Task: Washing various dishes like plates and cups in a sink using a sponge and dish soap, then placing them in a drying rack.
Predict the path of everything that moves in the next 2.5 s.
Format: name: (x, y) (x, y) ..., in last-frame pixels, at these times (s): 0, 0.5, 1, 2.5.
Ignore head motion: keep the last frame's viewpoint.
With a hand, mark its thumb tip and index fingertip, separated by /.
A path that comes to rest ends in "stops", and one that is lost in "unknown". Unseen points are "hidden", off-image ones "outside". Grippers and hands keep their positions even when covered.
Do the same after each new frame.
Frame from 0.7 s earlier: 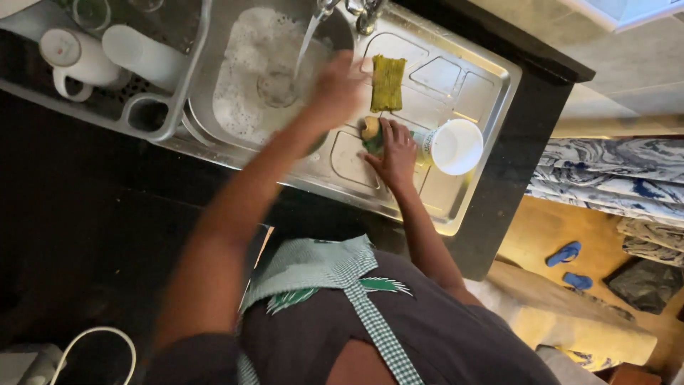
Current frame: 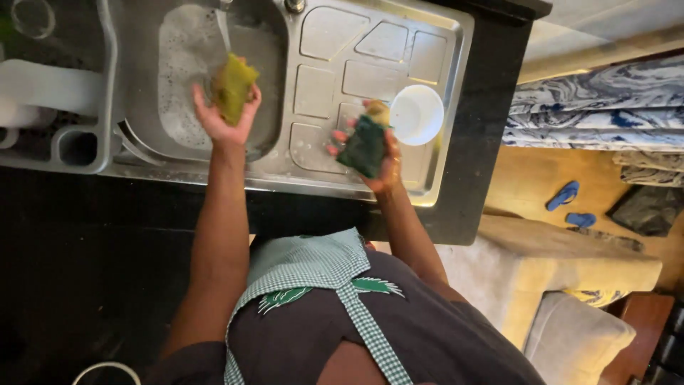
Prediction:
yellow-green sponge cloth: (233, 88) (204, 87) hidden hidden
dark green scouring pad with beige scrubber: (366, 143) (206, 45) (232, 80) hidden
left hand: (197, 83)/(224, 62) (181, 53)/(175, 27) (203, 73)/(206, 84) (196, 189)/(198, 174)
right hand: (384, 129)/(358, 103) (207, 14)/(164, 10) (226, 70)/(232, 62) outside

